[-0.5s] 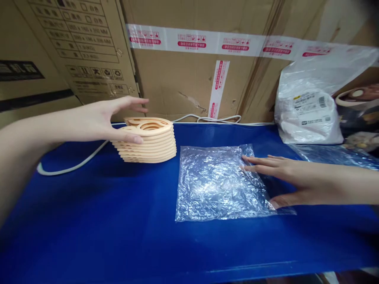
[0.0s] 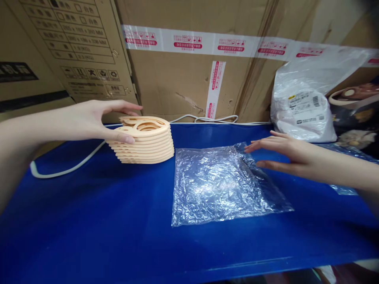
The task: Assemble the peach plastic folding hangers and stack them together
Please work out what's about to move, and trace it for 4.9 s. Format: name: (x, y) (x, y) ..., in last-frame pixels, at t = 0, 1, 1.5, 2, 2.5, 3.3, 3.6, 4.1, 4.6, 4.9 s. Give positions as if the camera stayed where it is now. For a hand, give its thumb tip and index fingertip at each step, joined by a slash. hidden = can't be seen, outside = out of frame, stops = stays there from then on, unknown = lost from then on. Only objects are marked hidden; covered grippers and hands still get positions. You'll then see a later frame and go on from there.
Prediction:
peach plastic folding hanger: (142, 126) (221, 185) (221, 183) (221, 183) (226, 186) (264, 163) (234, 165) (218, 166) (205, 164) (203, 164)
left hand: (137, 137)/(139, 107) (218, 206)/(220, 161) (221, 222)/(216, 155) (226, 218)/(216, 157) (231, 220)/(221, 156) (212, 208)/(210, 160) (212, 210)/(209, 161) (212, 212)/(213, 169) (210, 212)/(218, 177) (211, 211)/(217, 184)

